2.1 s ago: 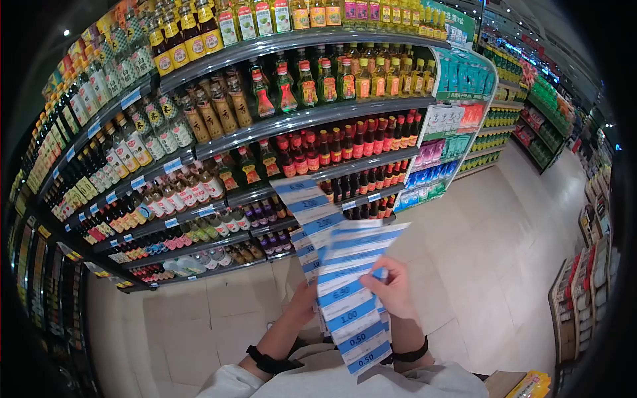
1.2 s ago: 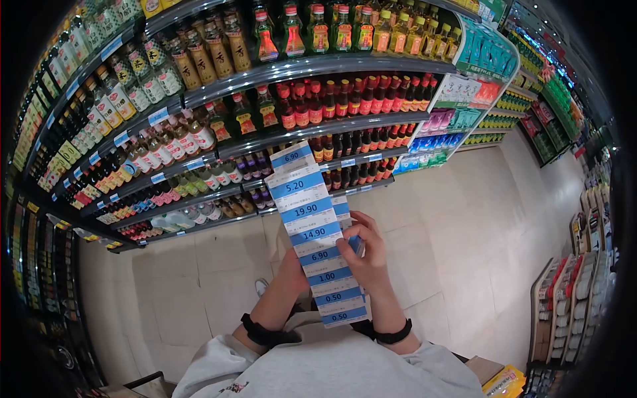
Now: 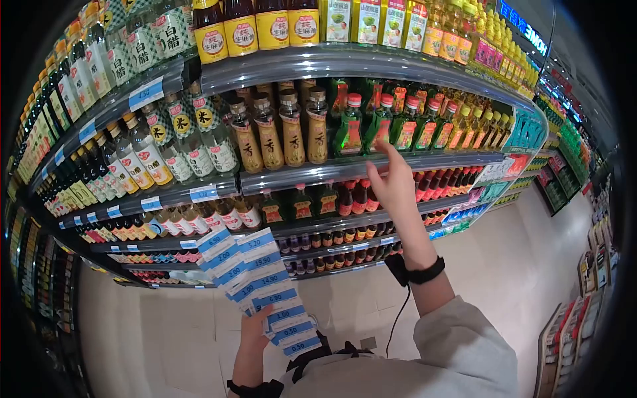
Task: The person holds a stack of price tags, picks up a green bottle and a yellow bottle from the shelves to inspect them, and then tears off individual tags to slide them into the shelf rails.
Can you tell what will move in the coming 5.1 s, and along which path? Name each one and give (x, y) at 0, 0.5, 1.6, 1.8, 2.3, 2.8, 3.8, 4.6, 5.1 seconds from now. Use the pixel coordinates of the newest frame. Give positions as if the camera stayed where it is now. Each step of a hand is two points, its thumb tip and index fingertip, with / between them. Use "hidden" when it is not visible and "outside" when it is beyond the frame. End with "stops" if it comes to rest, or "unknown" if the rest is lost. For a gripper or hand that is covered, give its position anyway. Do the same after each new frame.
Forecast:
stack of blue and white price tag strips: (261, 289) (227, 273) (226, 269) (225, 269) (217, 265) (187, 254) (213, 231) (217, 230) (219, 227)
green bottle with red cap: (348, 127) (348, 129) (395, 191) (391, 193) (357, 126) (346, 124) (341, 132) stops
left hand: (272, 307)/(267, 296) (236, 292)/(229, 284) (234, 287)/(229, 279) (233, 287)/(228, 279) (227, 283)/(223, 276) (199, 277)/(194, 269) (229, 260)/(222, 243) stops
right hand: (370, 164)/(381, 145) (343, 118)/(360, 113) (434, 154)/(402, 128) (432, 157)/(397, 130) (366, 110)/(380, 98) (340, 110)/(363, 106) (260, 250)/(262, 246) (260, 247)/(264, 246) (263, 243)/(266, 242)

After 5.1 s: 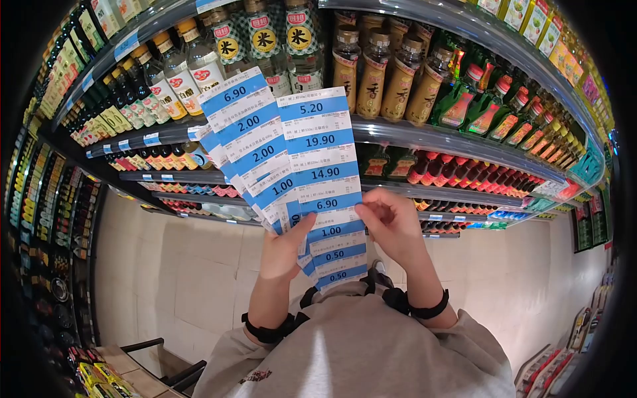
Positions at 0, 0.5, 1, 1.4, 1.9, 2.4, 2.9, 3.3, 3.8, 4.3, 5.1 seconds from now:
stack of blue and white price tag strips: (304, 179) (299, 181) (306, 149) (308, 151) (312, 156) (325, 177) (334, 208) (338, 202) (340, 194) (345, 194) (346, 190)
right hand: (360, 210)/(362, 210) (358, 212)/(356, 210) (370, 183)/(365, 182) (372, 183)/(367, 184) (360, 192)/(362, 188) (381, 189)/(381, 186) (377, 223)/(382, 213) (368, 230)/(377, 207) (368, 227)/(376, 204) (374, 220)/(382, 200) (376, 216)/(385, 195)

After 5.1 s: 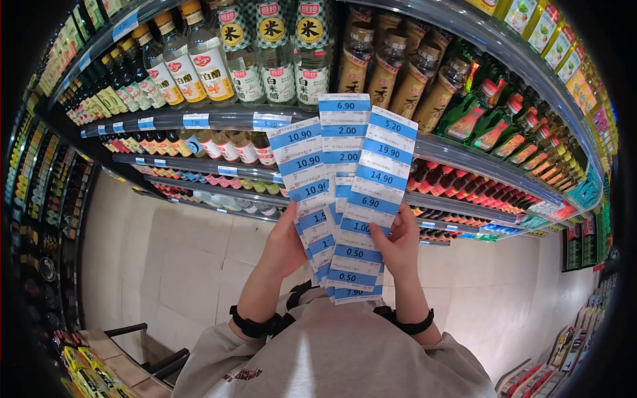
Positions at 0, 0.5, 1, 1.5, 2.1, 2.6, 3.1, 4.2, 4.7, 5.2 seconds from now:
stack of blue and white price tag strips: (344, 197) (345, 201) (350, 203) (356, 200) (369, 201) (355, 198) (338, 204) (414, 209) (466, 216) (481, 224)
left hand: (292, 200)/(320, 195) (289, 202)/(318, 196) (316, 236)/(322, 210) (328, 240)/(329, 208) (327, 253)/(335, 203) (319, 226)/(330, 211) (331, 219)/(341, 207) (400, 237)/(402, 224) (453, 245)/(449, 230) (474, 252)/(467, 238)
right hand: (372, 226)/(384, 206) (373, 227)/(385, 205) (377, 230)/(390, 207) (378, 229)/(392, 207) (394, 224)/(409, 204) (373, 230)/(387, 208) (361, 235)/(371, 214) (445, 235)/(448, 227) (488, 234)/(489, 226) (502, 238)/(503, 229)

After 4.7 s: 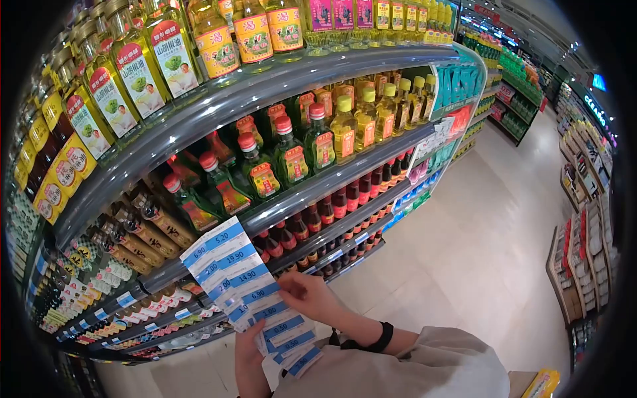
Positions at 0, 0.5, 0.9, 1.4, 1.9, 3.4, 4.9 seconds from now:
stack of blue and white price tag strips: (251, 294) (282, 282) (313, 276) (296, 297) (289, 298) (283, 301) (255, 331)
left hand: (263, 321)/(260, 306) (301, 307)/(291, 296) (333, 303)/(324, 292) (321, 315)/(311, 305) (315, 316)/(304, 306) (310, 320)/(298, 309) (283, 344)/(273, 336)
right hand: (283, 294)/(282, 284) (322, 274)/(318, 264) (343, 265)/(340, 256) (450, 328)/(428, 345) (469, 300)/(467, 298) (439, 317)/(426, 325) (376, 280)/(369, 272)

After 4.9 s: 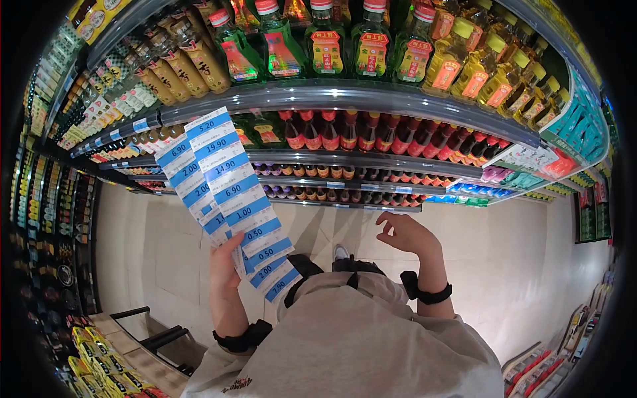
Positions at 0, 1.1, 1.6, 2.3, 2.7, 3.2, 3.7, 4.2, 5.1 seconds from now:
stack of blue and white price tag strips: (225, 204) (161, 294) (150, 321) (153, 341) (158, 348) (177, 357) (168, 354) (163, 351) (162, 356)
left hand: (240, 234)/(240, 221) (173, 317)/(170, 304) (155, 333)/(156, 324) (160, 350)/(161, 344) (168, 358)/(166, 351) (188, 366)/(186, 360) (178, 364)/(178, 357) (174, 363)/(172, 354) (173, 365)/(170, 356)
right hand: (381, 239)/(382, 225) (352, 314)/(354, 307) (345, 344)/(347, 339) (324, 339)/(326, 335) (307, 337)/(311, 334) (290, 322)/(293, 321) (301, 318)/(303, 318) (309, 325)/(311, 325) (316, 327)/(318, 326)

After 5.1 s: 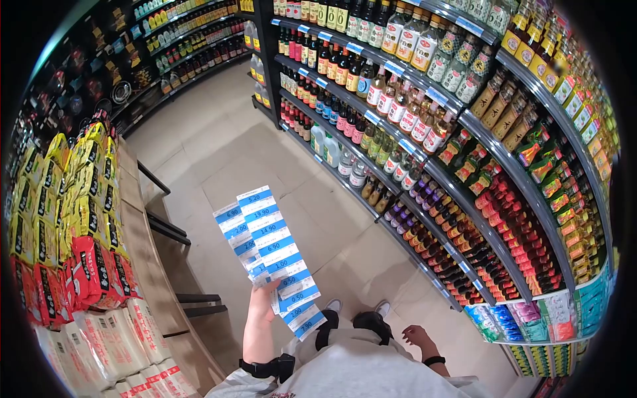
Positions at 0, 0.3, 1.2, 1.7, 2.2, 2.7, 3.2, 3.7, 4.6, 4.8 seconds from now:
stack of blue and white price tag strips: (269, 259) (269, 259) (242, 259) (191, 271) (177, 165) (176, 129) (158, 117) (154, 115) (160, 113) (160, 112)
left hand: (279, 281)/(277, 267) (279, 280)/(277, 267) (256, 289)/(252, 278) (205, 292)/(200, 284) (183, 181)/(181, 178) (178, 140)/(179, 138) (157, 127)/(160, 125) (152, 124)/(156, 122) (157, 124)/(161, 121) (157, 123)/(161, 119)
right hand: (405, 333)/(403, 334) (403, 340)/(401, 341) (390, 327)/(389, 328) (350, 283)/(348, 284) (329, 220)/(330, 223) (313, 213)/(314, 216) (263, 205)/(263, 207) (252, 232)/(253, 231) (240, 229)/(243, 232) (244, 236)/(248, 239)

